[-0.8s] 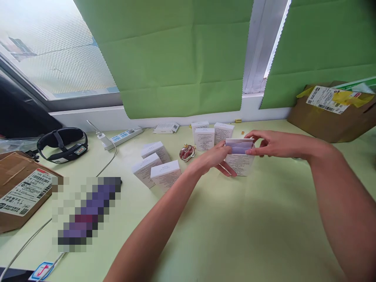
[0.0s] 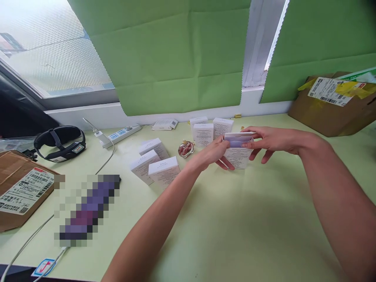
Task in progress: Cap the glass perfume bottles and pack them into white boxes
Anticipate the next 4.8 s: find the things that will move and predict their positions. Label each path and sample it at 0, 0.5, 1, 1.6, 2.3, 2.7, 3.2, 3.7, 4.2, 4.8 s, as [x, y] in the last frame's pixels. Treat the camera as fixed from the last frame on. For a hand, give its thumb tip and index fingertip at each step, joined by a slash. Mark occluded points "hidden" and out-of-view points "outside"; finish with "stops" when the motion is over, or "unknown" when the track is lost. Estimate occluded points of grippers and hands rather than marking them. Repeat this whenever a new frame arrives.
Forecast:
white box with purple lining: [238, 152] [237, 152] [237, 153] [239, 153] [240, 153] [239, 152] [233, 148] stops
left hand: [231, 146]/[237, 142] [229, 139]/[227, 133] [202, 123]/[202, 121] [230, 158]/[237, 161] [233, 150]/[236, 155] [234, 149]/[238, 151] [229, 146]/[231, 148] [222, 135]/[227, 136] [187, 134]/[183, 127] [184, 149]/[175, 141]
right hand: [244, 151]/[235, 135] [243, 147]/[239, 132] [259, 127]/[257, 121] [238, 140]/[241, 137] [238, 138]/[244, 142] [239, 138]/[246, 140] [241, 136]/[242, 131] [242, 133]/[240, 123] [257, 116]/[259, 113] [248, 128]/[250, 125]

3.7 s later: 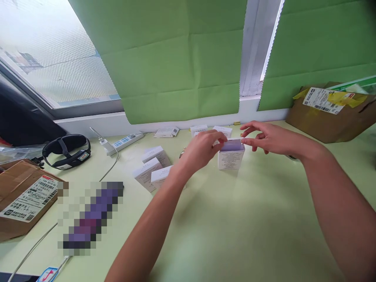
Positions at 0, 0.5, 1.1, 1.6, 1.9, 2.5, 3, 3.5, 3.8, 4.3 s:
round glass perfume bottle with red flowers: [187, 156] [187, 156] [187, 156] [187, 155] [188, 149] [237, 191] [233, 188] stops
gold spray pump with tube: [241, 135] [241, 135] [241, 135] [248, 142] [253, 147] [267, 161] [250, 168] [240, 172] [235, 177] [231, 181]
left hand: [222, 143]/[227, 144] [189, 142]/[185, 135] [186, 156]/[177, 148] [190, 160]/[181, 160] [190, 149]/[183, 152] [236, 193]/[233, 188] [232, 193]/[232, 186] stops
right hand: [241, 141]/[239, 132] [254, 126]/[256, 122] [247, 135]/[249, 132] [239, 135]/[240, 133] [244, 135]/[244, 134] [265, 156]/[264, 158] [252, 171]/[248, 169] [242, 177]/[240, 170] [240, 180]/[237, 177] [238, 184]/[236, 182]

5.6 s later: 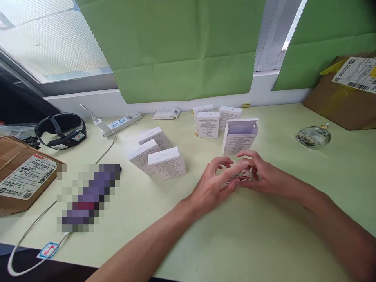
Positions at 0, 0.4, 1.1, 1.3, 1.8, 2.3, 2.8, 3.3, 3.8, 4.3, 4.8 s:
white box with purple lining: [240, 138] [240, 138] [240, 138] [240, 138] [240, 138] [240, 138] [240, 138] [236, 147] [234, 150] stops
round glass perfume bottle with red flowers: [238, 176] [233, 170] [230, 168] [229, 168] [229, 168] [229, 168] [263, 117] [241, 124] [234, 132] [232, 133] [232, 138]
gold spray pump with tube: hidden [235, 164] [232, 162] [232, 163] [231, 162] [231, 161] [277, 93] [254, 103] [243, 115] [239, 118] [231, 129]
left hand: [235, 182]/[247, 165] [231, 175]/[240, 160] [228, 172]/[236, 154] [228, 171]/[236, 154] [229, 171]/[235, 154] [228, 171]/[235, 154] [235, 149]/[235, 133] [228, 149]/[232, 147] [226, 151]/[228, 148] [225, 151]/[223, 146] [227, 151]/[220, 137]
right hand: [239, 182]/[236, 158] [237, 178]/[234, 155] [235, 175]/[230, 161] [235, 174]/[230, 162] [235, 174]/[229, 162] [235, 174]/[229, 161] [270, 121]/[267, 109] [248, 127]/[247, 119] [240, 135]/[242, 129] [238, 131]/[236, 130] [234, 140]/[231, 137]

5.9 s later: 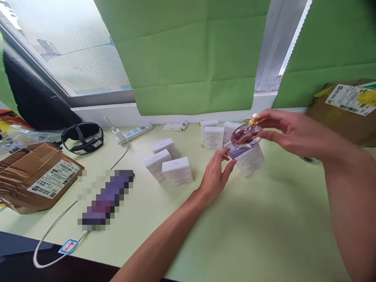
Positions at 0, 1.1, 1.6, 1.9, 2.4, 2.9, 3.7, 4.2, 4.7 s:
white box with purple lining: [248, 158] [253, 146] [253, 146] [253, 146] [253, 146] [253, 146] [253, 146] [253, 146] [248, 152]
round glass perfume bottle with red flowers: [246, 136] [311, 108] [316, 103] [319, 99] [231, 170] [233, 169] [232, 169] [280, 132] [249, 125]
gold spray pump with tube: [254, 120] [338, 88] [347, 78] [353, 70] [233, 162] [235, 164] hidden hidden hidden
gold perfume cap: hidden hidden hidden hidden [228, 131] [235, 150] [229, 158] [304, 113] [258, 107]
left hand: [234, 163]/[230, 151] [203, 114]/[200, 112] unknown
right hand: [253, 134]/[248, 127] [322, 107]/[328, 98] [333, 100]/[337, 90] [336, 95]/[335, 84] [236, 167]/[233, 161] [237, 169]/[235, 163] [239, 171]/[229, 159] [288, 133]/[305, 104] [256, 123]/[257, 101]

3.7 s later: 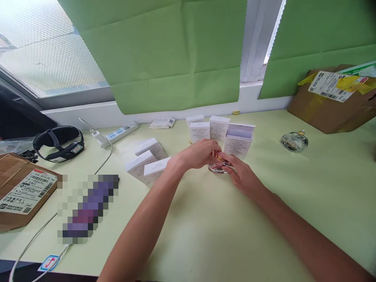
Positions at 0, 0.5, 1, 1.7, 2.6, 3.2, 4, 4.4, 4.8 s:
white box with purple lining: [239, 141] [239, 141] [234, 147] stops
round glass perfume bottle with red flowers: [219, 165] [262, 125] [231, 120] [232, 130] [231, 137] [232, 139] [233, 140] hidden hidden
gold perfume cap: [216, 154] [284, 105] [239, 100] [235, 116] [233, 131] [231, 138] [234, 138] [234, 141] hidden
left hand: [218, 160]/[217, 163] [231, 146]/[235, 138] [229, 145]/[232, 142] [228, 144]/[225, 143] [230, 141]/[230, 134] [228, 139]/[228, 135] [223, 139]/[227, 137] [227, 140]/[224, 139] [228, 140]/[232, 137]
right hand: [226, 167]/[216, 156] [270, 126]/[284, 96] [237, 118]/[237, 94] [237, 126]/[234, 112] [234, 135]/[225, 132] [241, 127]/[237, 129] [241, 135]/[236, 137] [243, 129]/[234, 132] [240, 139]/[233, 135]

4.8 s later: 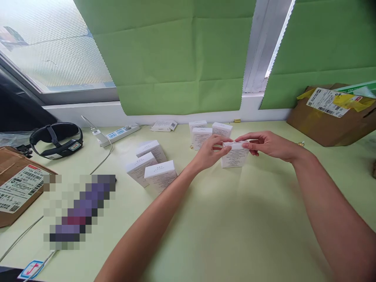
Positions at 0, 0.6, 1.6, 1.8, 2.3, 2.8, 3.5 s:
white box with purple lining: [234, 155] [234, 155] [236, 154] [237, 154] [235, 155] [238, 156] [192, 129]
left hand: [230, 147]/[234, 143] [231, 147]/[237, 146] [233, 153]/[238, 151] [234, 153]/[242, 149] [233, 152]/[241, 148] [233, 156]/[246, 148] [190, 122]/[194, 111]
right hand: [242, 146]/[235, 142] [241, 147]/[235, 142] [243, 147]/[233, 143] [244, 142]/[234, 143] [243, 143]/[236, 144] [327, 112]/[332, 112] [322, 116]/[327, 114]

